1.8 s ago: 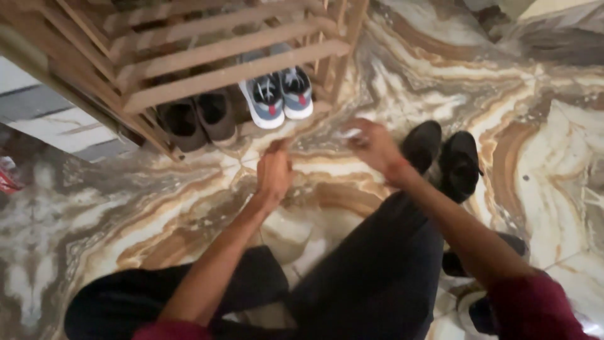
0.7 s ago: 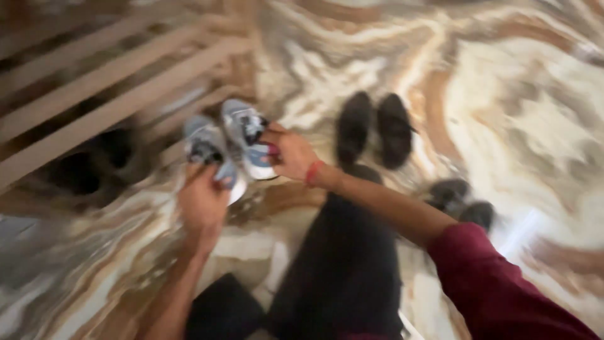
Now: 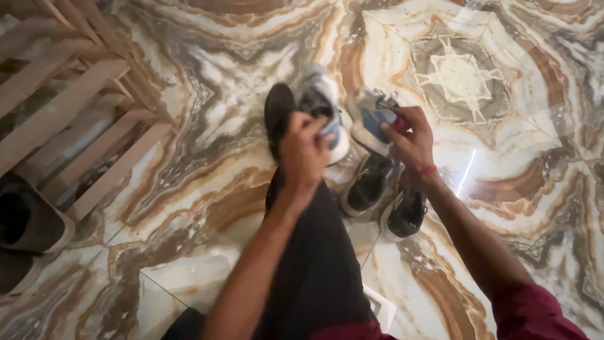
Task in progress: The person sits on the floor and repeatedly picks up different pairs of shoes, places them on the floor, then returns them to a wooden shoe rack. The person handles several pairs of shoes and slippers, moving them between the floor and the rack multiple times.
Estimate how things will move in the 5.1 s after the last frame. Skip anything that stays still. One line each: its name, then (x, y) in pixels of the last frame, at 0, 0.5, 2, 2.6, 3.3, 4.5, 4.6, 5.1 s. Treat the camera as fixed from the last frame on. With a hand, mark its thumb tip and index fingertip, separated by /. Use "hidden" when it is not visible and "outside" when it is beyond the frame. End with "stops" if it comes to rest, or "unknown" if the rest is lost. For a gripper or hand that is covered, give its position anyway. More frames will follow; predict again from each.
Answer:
blue and grey sneaker: (321, 109) (343, 133) stops
blue and grey sneaker: (376, 120) (381, 142) stops
brown slip-on shoe: (15, 270) (15, 270) (105, 244) (289, 105) stops
brown slip-on shoe: (33, 217) (33, 217) (147, 193) (329, 95) (322, 87) stops
black sneaker with white stripes: (368, 184) (368, 184) (368, 184) (368, 184) (368, 184) (413, 201) (427, 196) (413, 176)
black sneaker with white stripes: (407, 208) (407, 208) (407, 208) (407, 208) (407, 208) (453, 226) (469, 224) (464, 195)
left hand: (332, 138)/(326, 121) (260, 208)/(256, 194) (97, 277)/(70, 277) (293, 143)/(294, 117) (306, 218)/(306, 207) (391, 241)/(392, 243) (394, 239)/(395, 240) (389, 235)/(393, 232)
right hand: (383, 128)/(389, 113) (328, 143)/(324, 137) (126, 227)/(123, 202) (335, 117)/(342, 95) (352, 219)/(348, 209) (400, 257)/(400, 254) (406, 252)/(407, 254) (411, 239)/(410, 240)

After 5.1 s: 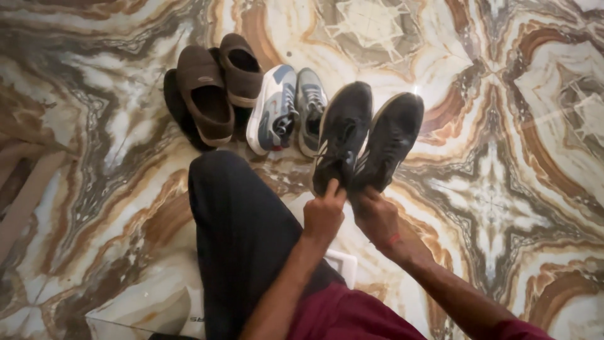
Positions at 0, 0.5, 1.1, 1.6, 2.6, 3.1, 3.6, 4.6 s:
black sneaker with white stripes: (341, 138) (344, 174) (210, 184) outside outside outside outside outside
black sneaker with white stripes: (387, 144) (360, 196) (282, 211) outside outside outside outside outside
left hand: (335, 201)/(338, 197) (342, 211)/(344, 206) (256, 292)/(249, 278) outside outside outside outside outside
right hand: (354, 199)/(354, 200) (350, 224)/(354, 215) (292, 242)/(293, 231) outside outside (145, 330)/(117, 334) outside outside

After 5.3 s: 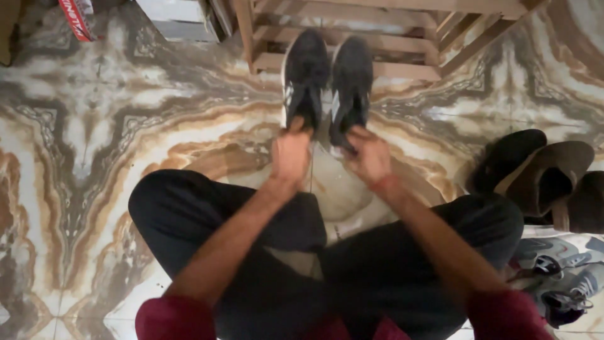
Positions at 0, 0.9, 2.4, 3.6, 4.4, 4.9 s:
blue and grey sneaker: (557, 255) (557, 255) (557, 255) (515, 252) outside (540, 270)
blue and grey sneaker: (568, 295) (568, 295) (568, 295) (534, 298) outside (559, 316)
black sneaker with white stripes: (304, 80) (279, 31) (278, 48) stops
black sneaker with white stripes: (350, 90) (315, 31) (318, 50) stops
left hand: (302, 144)/(308, 136) (284, 59)/(291, 52) (458, 198)/(468, 182) (488, 270)/(488, 269) (551, 297)/(545, 296) (511, 288)/(512, 290)
right hand: (344, 151)/(345, 142) (317, 66)/(317, 50) (547, 236)/(564, 227) (503, 298)/(516, 299) (573, 323)/(577, 320) (523, 310)/(530, 315)

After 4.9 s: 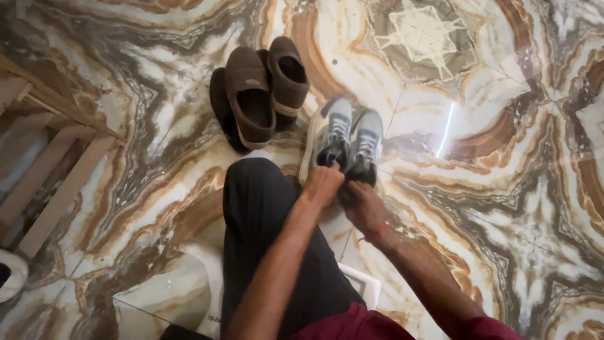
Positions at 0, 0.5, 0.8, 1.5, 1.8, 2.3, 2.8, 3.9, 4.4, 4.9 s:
blue and grey sneaker: (328, 140) (322, 149) (323, 151) (291, 73) (157, 117) (56, 307) (100, 310) (105, 307) (86, 310) (55, 295)
blue and grey sneaker: (364, 149) (355, 161) (359, 161) (359, 64) (237, 77) (112, 241) (140, 258) (144, 255) (131, 253) (114, 225)
left hand: (331, 180)/(333, 179) (320, 190)/(320, 187) (324, 188)/(325, 186) (296, 166)/(300, 159) (214, 231)/(210, 210) outside (149, 333)/(152, 326) (157, 337)/(159, 323) outside/(156, 328) (132, 328)/(129, 315)
right hand: (342, 196)/(347, 194) (335, 208)/(342, 195) (334, 205)/(339, 196) (331, 157)/(327, 156) (252, 205)/(237, 203) (158, 330)/(141, 328) (178, 317)/(172, 314) (187, 306)/(167, 298) (183, 302)/(155, 303) (173, 278)/(152, 277)

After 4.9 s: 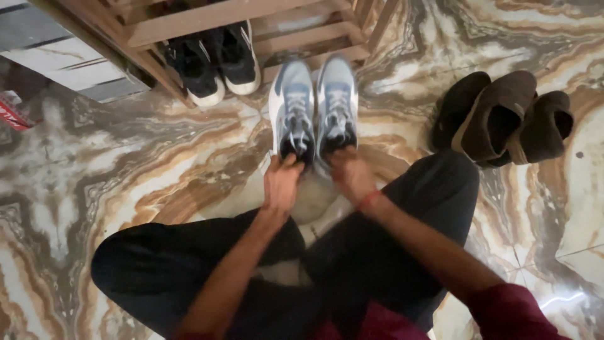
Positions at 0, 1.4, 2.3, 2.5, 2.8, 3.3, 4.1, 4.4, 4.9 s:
blue and grey sneaker: (293, 115) (280, 37) stops
blue and grey sneaker: (337, 110) (315, 30) stops
brown slip-on shoe: (494, 116) (494, 116) (494, 116) (494, 116) (495, 110) (492, 88) (345, 89) (279, 156) (260, 141)
brown slip-on shoe: (542, 127) (542, 127) (542, 127) (542, 122) (531, 123) (540, 96) (403, 85) (316, 145) (297, 130)
left hand: (294, 177)/(301, 168) (304, 69)/(302, 53) (375, 133)/(382, 111) (440, 134)/(457, 113) (477, 150)/(493, 123) (479, 126)/(479, 122) (335, 165)/(337, 154) (289, 204)/(284, 191) (270, 191)/(269, 184)
right hand: (335, 175)/(327, 161) (329, 59)/(321, 46) (482, 118)/(501, 94) (522, 138)/(571, 122) (507, 147)/(529, 142) (508, 135)/(528, 135) (386, 160)/(408, 152) (316, 194)/(327, 176) (303, 185)/(301, 163)

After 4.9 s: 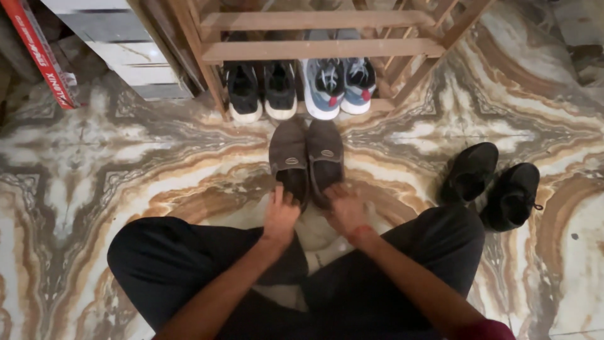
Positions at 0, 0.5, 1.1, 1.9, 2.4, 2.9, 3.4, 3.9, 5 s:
brown slip-on shoe: (289, 162) (286, 167) (292, 143) (291, 157) (292, 166) (291, 168) (291, 166) (272, 108) outside
brown slip-on shoe: (326, 161) (321, 165) (339, 141) (329, 156) (327, 165) (326, 167) (331, 166) (333, 103) outside
left hand: (289, 211)/(290, 204) (298, 223)/(303, 218) (303, 215)/(307, 207) (298, 221)/(304, 214) (295, 223)/(303, 214) (296, 220)/(303, 214) (297, 224)/(306, 220) (285, 200)/(298, 189) (257, 54)/(260, 27)
right hand: (324, 213)/(326, 191) (327, 226)/(320, 208) (331, 210)/(321, 201) (326, 216)/(321, 210) (321, 222)/(320, 207) (328, 223)/(321, 207) (323, 226)/(327, 220) (333, 194)/(337, 180) (287, 54)/(285, 29)

